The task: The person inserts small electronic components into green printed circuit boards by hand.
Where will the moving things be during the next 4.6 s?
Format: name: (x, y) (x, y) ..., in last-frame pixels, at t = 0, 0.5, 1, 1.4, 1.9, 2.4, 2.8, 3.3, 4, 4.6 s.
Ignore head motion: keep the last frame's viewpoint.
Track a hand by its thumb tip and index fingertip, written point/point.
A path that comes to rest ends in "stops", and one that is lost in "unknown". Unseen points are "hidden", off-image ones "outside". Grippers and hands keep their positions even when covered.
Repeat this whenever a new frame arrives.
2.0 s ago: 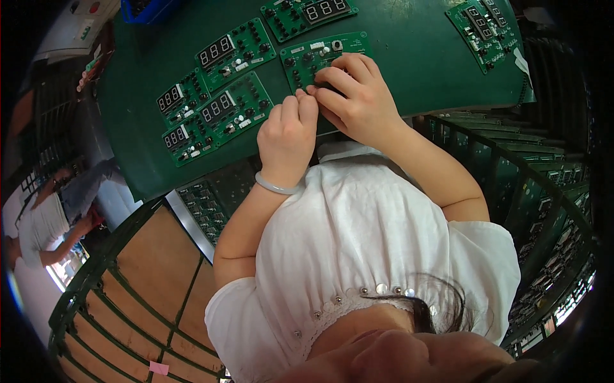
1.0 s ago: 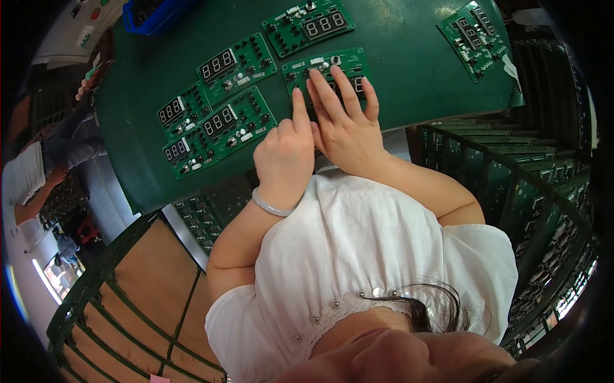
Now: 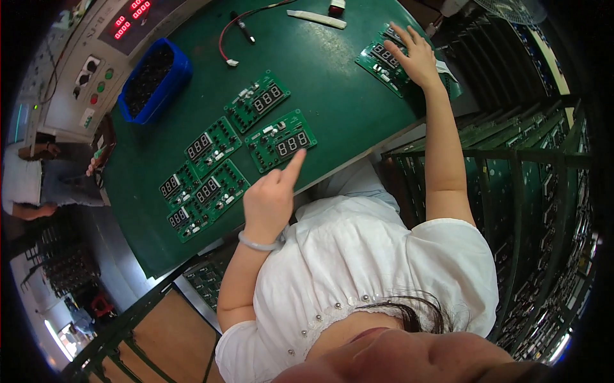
green circuit board with display: (281, 141) (276, 139) (267, 147) (263, 150) (262, 158) (262, 158) (262, 158) (262, 158) (262, 158) (256, 159)
green circuit board with display: (257, 101) (257, 101) (257, 101) (243, 110) (236, 115) (228, 123) stops
green circuit board with display: (403, 40) (341, 67) (297, 87) (294, 87) (287, 92) (279, 99) stops
green circuit board with display: (386, 65) (352, 100) (320, 119) (316, 120) (308, 128) stops
green circuit board with display: (212, 146) (212, 146) (212, 146) (212, 146) (212, 146) (201, 149) (199, 159) (190, 163) stops
green circuit board with display: (219, 189) (219, 189) (219, 189) (219, 193) (220, 194) (225, 190) (221, 189) (216, 192) (209, 198) (209, 198)
left hand: (283, 180)/(299, 148) (299, 146)/(309, 123) (287, 153)/(295, 134) (283, 155)/(291, 137) (254, 194)/(250, 193) (238, 206)/(235, 210) (239, 202)/(236, 204) (235, 203)/(232, 207) (250, 219)/(256, 223) (255, 217)/(268, 231)
right hand: (384, 49)/(393, 27) (332, 87)/(323, 60) (299, 104)/(283, 83) (295, 104)/(281, 85) (275, 103)/(257, 87) (218, 162)/(186, 144) (211, 168)/(183, 158) (199, 163)/(175, 151) (266, 94)/(261, 90) (263, 145)/(256, 144)

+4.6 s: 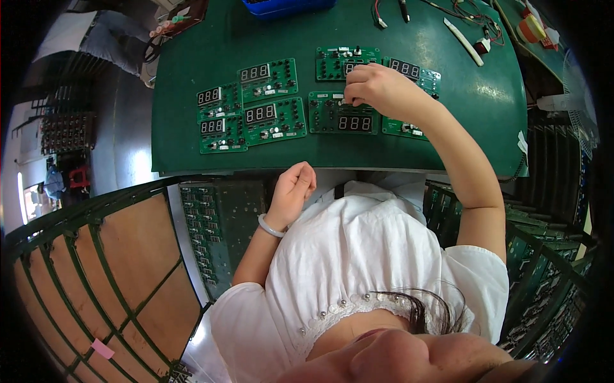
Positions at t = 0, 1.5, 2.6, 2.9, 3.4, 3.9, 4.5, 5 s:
green circuit board with display: (348, 64) (343, 48) (328, 71) (334, 68) (328, 68) stops
green circuit board with display: (414, 78) (414, 78) (414, 78) (414, 78) (414, 78) (409, 79) (399, 83) (396, 76)
left hand: (308, 166)/(311, 187) (342, 124)/(341, 121) (338, 166)/(370, 140) (338, 146)/(360, 114) (346, 131)/(351, 103) (390, 133)/(395, 120) (384, 142)/(389, 137) (387, 141)/(385, 135)
right hand: (356, 105)/(351, 101) (347, 38)/(350, 35) (327, 87)/(311, 52) (338, 80)/(306, 55) (377, 46)/(359, 29) (401, 83)/(398, 58) (389, 89)/(383, 63) (395, 86)/(389, 58)

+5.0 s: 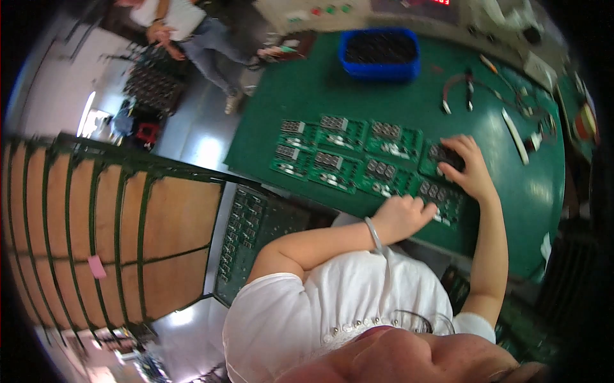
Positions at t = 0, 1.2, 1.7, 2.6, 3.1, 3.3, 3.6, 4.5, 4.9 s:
left hand: (421, 216)/(421, 210) (422, 153)/(435, 156) (424, 149)/(435, 156) (422, 151)/(430, 151) (426, 143)/(440, 153) (430, 144)/(442, 153) (436, 146)/(445, 151) (447, 152)/(447, 149) (452, 157)/(455, 151)
right hand: (443, 169)/(445, 143) (423, 182)/(424, 173) (427, 175)/(428, 170) (461, 160)/(463, 158) (466, 161)/(467, 157) (467, 157)/(464, 152) (469, 157)/(468, 153) (461, 158)/(462, 155) (463, 160)/(462, 155)

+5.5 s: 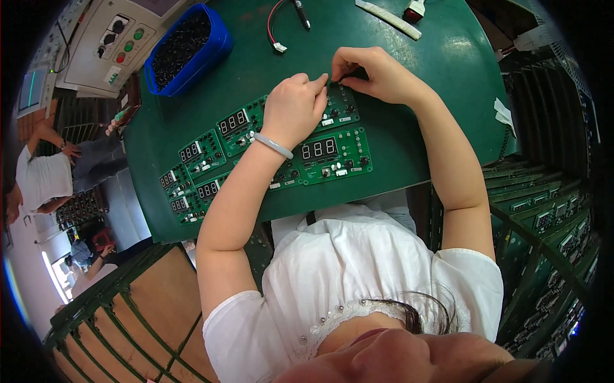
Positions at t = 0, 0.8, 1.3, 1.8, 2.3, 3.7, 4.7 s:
handful of small black components: hidden hidden hidden hidden hidden (303, 98) (313, 90)
left hand: (324, 91)/(326, 80) (313, 103)/(328, 86) (315, 105)/(335, 83) (316, 106)/(334, 85) (315, 103)/(329, 79) (304, 76)/(317, 83) (305, 69)/(325, 80)
right hand: (347, 82)/(340, 73) (348, 82)/(342, 71) (352, 76)/(350, 71) (348, 80)/(341, 76) (351, 90)/(345, 86) (345, 88)/(338, 84) (327, 87)/(327, 78)

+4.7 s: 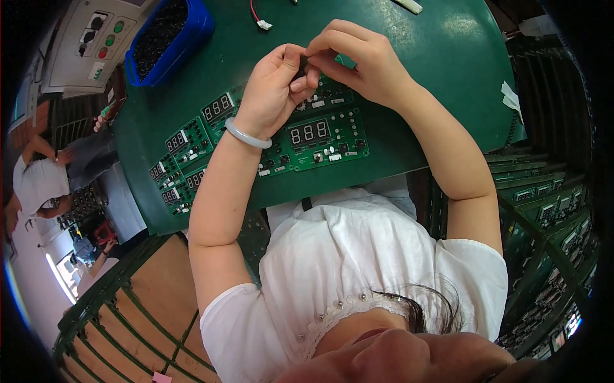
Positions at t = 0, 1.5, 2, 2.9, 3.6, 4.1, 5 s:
handful of small black components: (301, 67) hidden hidden hidden hidden hidden (305, 89)
left hand: (291, 45)/(314, 56) (329, 32)/(335, 26) (318, 31)/(335, 29) (297, 61)/(295, 68) (318, 77)/(321, 70) (318, 79)/(316, 73) (305, 81)/(340, 70)
right hand: (317, 63)/(315, 53) (341, 42)/(340, 37) (346, 36)/(346, 32) (351, 68)/(344, 62) (346, 77)/(340, 72) (341, 78)/(336, 74) (320, 79)/(317, 71)

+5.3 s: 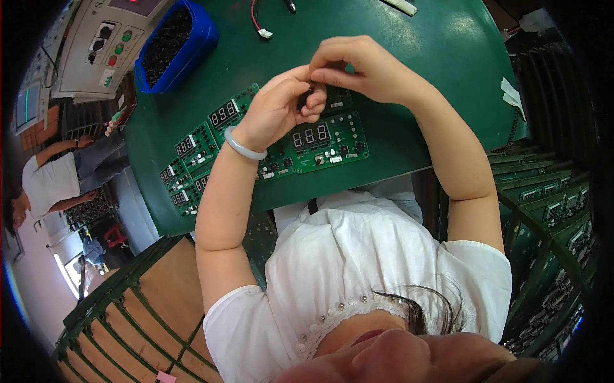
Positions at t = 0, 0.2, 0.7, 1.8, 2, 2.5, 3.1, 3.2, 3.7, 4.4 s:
handful of small black components: (304, 97) hidden hidden (304, 93) (305, 89) (302, 110) (298, 135) (296, 135) (287, 129) hidden
left hand: (308, 86)/(336, 78) (291, 74)/(305, 66) (283, 90)/(296, 101) (287, 83)/(314, 80) (292, 80)/(316, 74) (283, 77)/(313, 75) (293, 116)/(308, 108) (293, 114)/(305, 106) (313, 121)/(318, 114) (332, 124)/(333, 119)
right hand: (319, 79)/(318, 72) (329, 79)/(327, 75) (327, 85)/(324, 81) (311, 102)/(315, 79) (309, 98)/(312, 75) (324, 90)/(321, 76) (358, 116)/(350, 113) (357, 116)/(349, 113) (356, 114)/(347, 110) (359, 113)/(353, 107)

